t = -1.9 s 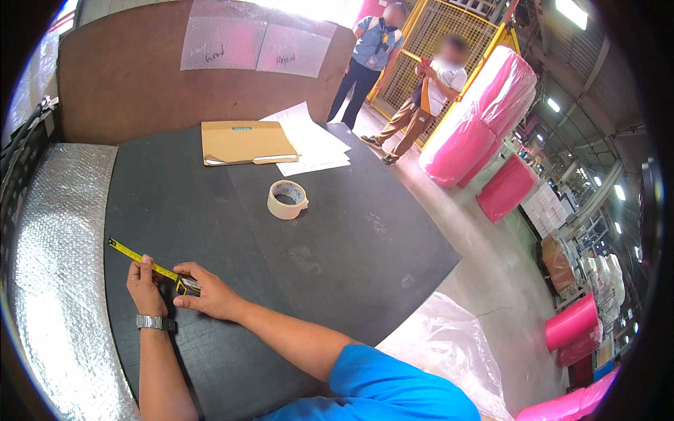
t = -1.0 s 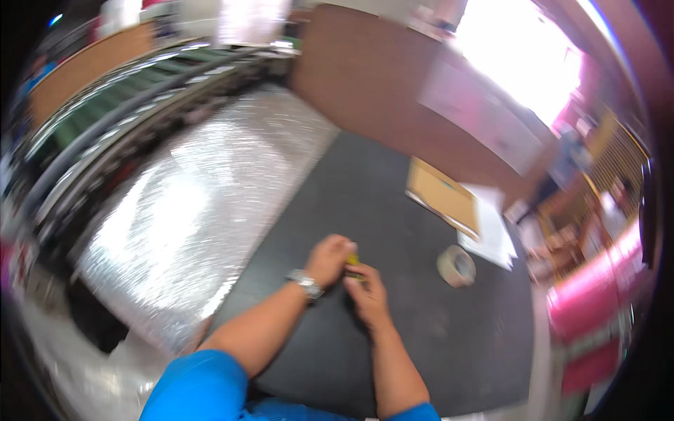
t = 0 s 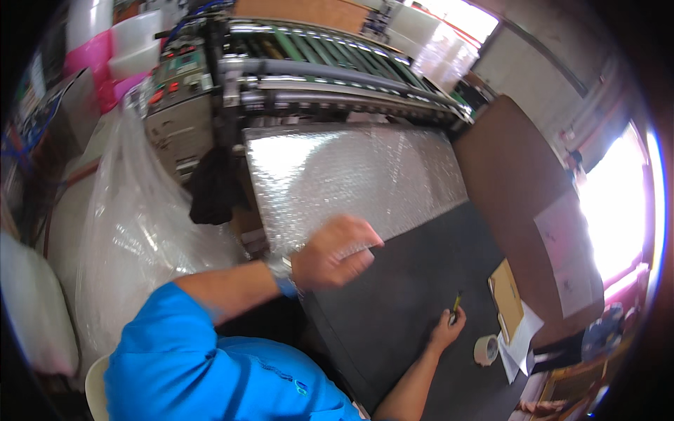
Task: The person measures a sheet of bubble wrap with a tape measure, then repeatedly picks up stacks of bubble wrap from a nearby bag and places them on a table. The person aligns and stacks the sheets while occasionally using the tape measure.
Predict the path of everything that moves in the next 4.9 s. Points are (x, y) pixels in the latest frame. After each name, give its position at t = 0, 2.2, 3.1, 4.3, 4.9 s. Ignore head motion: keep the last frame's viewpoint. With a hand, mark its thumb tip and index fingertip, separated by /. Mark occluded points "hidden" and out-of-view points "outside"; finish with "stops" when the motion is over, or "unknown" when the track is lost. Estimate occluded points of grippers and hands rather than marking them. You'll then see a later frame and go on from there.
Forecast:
yellow and black tape measure: (453, 317) outside hidden (455, 420) (381, 299)
roll of masking tape: (487, 350) (487, 350) (512, 300) (515, 281) (515, 281)
left hand: (366, 260)/(375, 241) (213, 162)/(218, 146) (314, 309)/(311, 302) (255, 337)/(252, 334) (276, 333)/(269, 331)
right hand: (448, 311)/(459, 307) (467, 375)/(488, 373) (511, 305)/(514, 309) (447, 416)/(465, 420) (372, 313)/(397, 289)

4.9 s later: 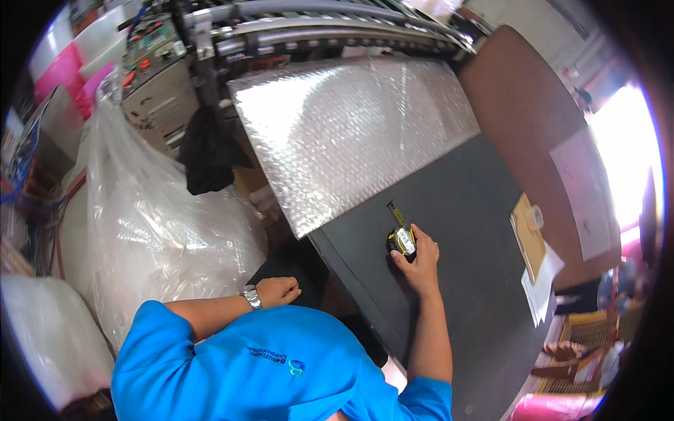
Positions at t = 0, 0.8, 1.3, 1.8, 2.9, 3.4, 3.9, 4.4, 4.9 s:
yellow and black tape measure: (402, 242) (405, 241) (381, 258) (364, 285) (436, 271) (494, 301) stops
clear bubble wrap pouch: hidden hidden (416, 180) (416, 180) (416, 180) (428, 209) (402, 270) (418, 258) (429, 247)
left hand: (299, 292)/(291, 292) (291, 295)/(287, 294) (296, 296)/(292, 294) (343, 273)/(343, 268) (325, 201)/(329, 193) (403, 265)/(404, 236) (389, 245)/(395, 214) (393, 240)/(396, 216) (399, 243)/(409, 215)
right hand: (395, 259)/(417, 229) (393, 249)/(417, 228) (374, 265)/(386, 238) (353, 300)/(357, 265) (421, 270)/(423, 252) (489, 292)/(501, 294) (456, 298)/(476, 278) (471, 292)/(473, 279) (497, 292)/(493, 275)

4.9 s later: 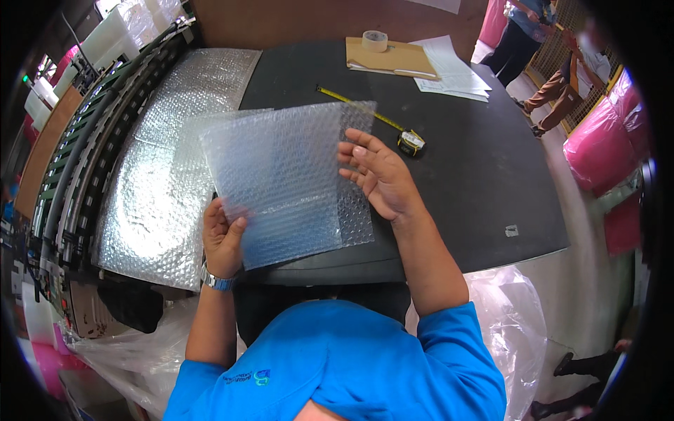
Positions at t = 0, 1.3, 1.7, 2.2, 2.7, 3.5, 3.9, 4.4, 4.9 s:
yellow and black tape measure: (411, 143) (411, 143) (411, 143) (411, 143) (411, 143) (411, 143) (423, 131) (500, 201) (491, 195)
clear bubble wrap pouch: (290, 181) (286, 188) (289, 172) (288, 179) (288, 179) (340, 192) (341, 191) (341, 197) (338, 198)
left hand: (243, 219)/(226, 195) (220, 201)/(218, 191) (230, 181)/(228, 181) (231, 182)/(229, 183) (237, 197)/(238, 195) (276, 204)/(269, 183) (303, 235)/(299, 210) (289, 231)/(295, 208) (282, 230)/(292, 209)
right hand: (360, 145)/(349, 135) (326, 204)/(321, 166) (328, 190)/(323, 167) (323, 207)/(323, 180) (365, 174)/(381, 154) (425, 158)/(439, 138) (416, 136)/(425, 122) (498, 199)/(494, 194) (489, 196)/(486, 191)

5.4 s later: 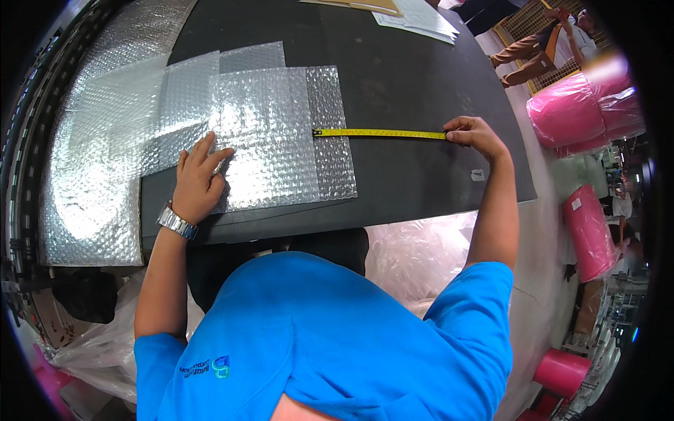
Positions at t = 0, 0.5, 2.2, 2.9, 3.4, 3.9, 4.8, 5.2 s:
yellow and black tape measure: (451, 136) (461, 136) (329, 154) (405, 97) stops
clear bubble wrap pouch: (280, 137) (280, 136) (265, 132) (276, 134) (376, 40) hidden hidden hidden
stack of bubble wrap sheets: (168, 111) (168, 111) (168, 111) (178, 108) (216, 112) (228, 121) (225, 110) (247, 114)
left hand: (212, 178)/(227, 151) (216, 175)/(224, 150) (261, 166)/(264, 163) (209, 157)/(200, 135) (216, 140)/(219, 115) (147, 143)/(148, 115) (130, 78)/(129, 79) (200, 103)/(186, 88)
right hand: (449, 136)/(446, 130) (461, 137)/(457, 130) (311, 164)/(312, 145) (301, 208)/(287, 158) (438, 155)/(436, 115) (268, 185)/(266, 164) (288, 166)/(296, 136) (275, 152)/(283, 134)

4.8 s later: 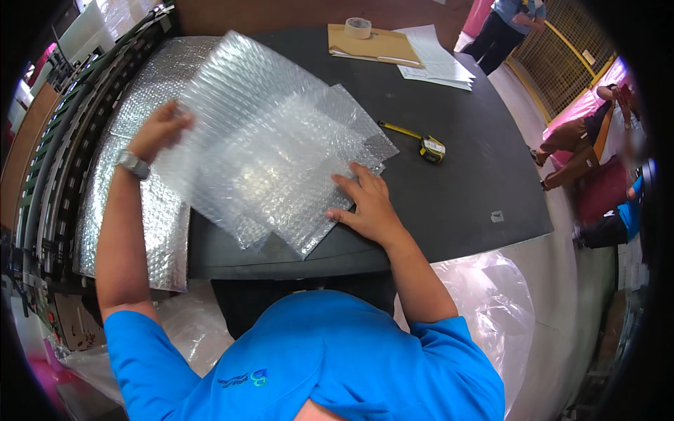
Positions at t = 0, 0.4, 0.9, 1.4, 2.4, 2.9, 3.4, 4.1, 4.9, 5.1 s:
stack of bubble wrap sheets: (279, 158) (295, 162) (322, 187) (280, 118) (313, 141) (363, 158) (355, 150) stops
clear bubble wrap sheet: hidden hidden hidden hidden (183, 150) (233, 152) (244, 151) (262, 164) (257, 160) (254, 150)
left hand: (187, 115)/(184, 115) (250, 147)/(233, 130) (273, 164)/(271, 151) (204, 181)/(192, 144) (252, 181)/(242, 152) (289, 194)/(295, 178) (255, 154)/(252, 135) (250, 159)/(245, 134) (247, 151)/(247, 126) (250, 149)/(258, 112)
right hand: (332, 213)/(339, 185) (320, 199)/(327, 182) (349, 207)/(370, 174) (353, 171)/(353, 137) (369, 171)/(371, 150) (405, 168)/(403, 162) (389, 162)/(403, 156) (393, 161)/(404, 162) stops

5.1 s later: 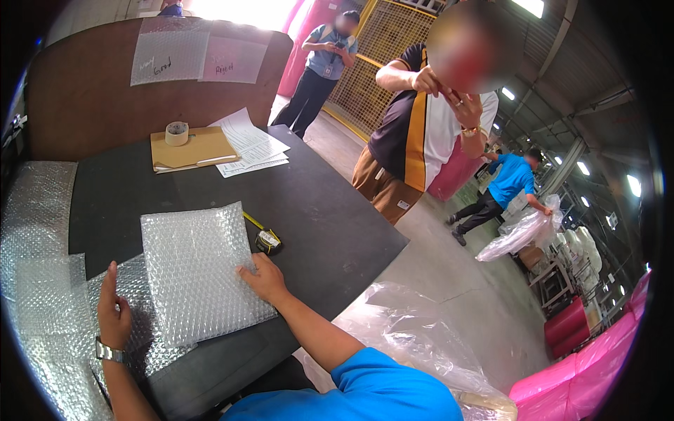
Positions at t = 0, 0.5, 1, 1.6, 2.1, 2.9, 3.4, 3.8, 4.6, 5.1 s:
stack of bubble wrap sheets: (202, 274) (204, 272) (205, 270) (205, 271) (200, 272) (212, 249) (212, 207) (192, 245) (215, 211) (197, 329)
clear bubble wrap sheet: (135, 316) (135, 316) (135, 316) (135, 316) (136, 346) (169, 366) (166, 337) (166, 337) (180, 343) (167, 400)
clear bubble wrap sheet: (51, 295) (51, 295) (51, 295) (51, 295) (51, 295) (51, 295) (85, 320) (113, 320) (165, 323) hidden
left hand: (118, 303)/(111, 266) (202, 331)/(219, 323) (201, 331)/(219, 322) (150, 304)/(138, 275) (147, 298)/(142, 274) (149, 320)/(149, 306) (112, 310)/(119, 290) (95, 299)/(96, 260) (141, 314)/(119, 308) (140, 321)/(134, 318)

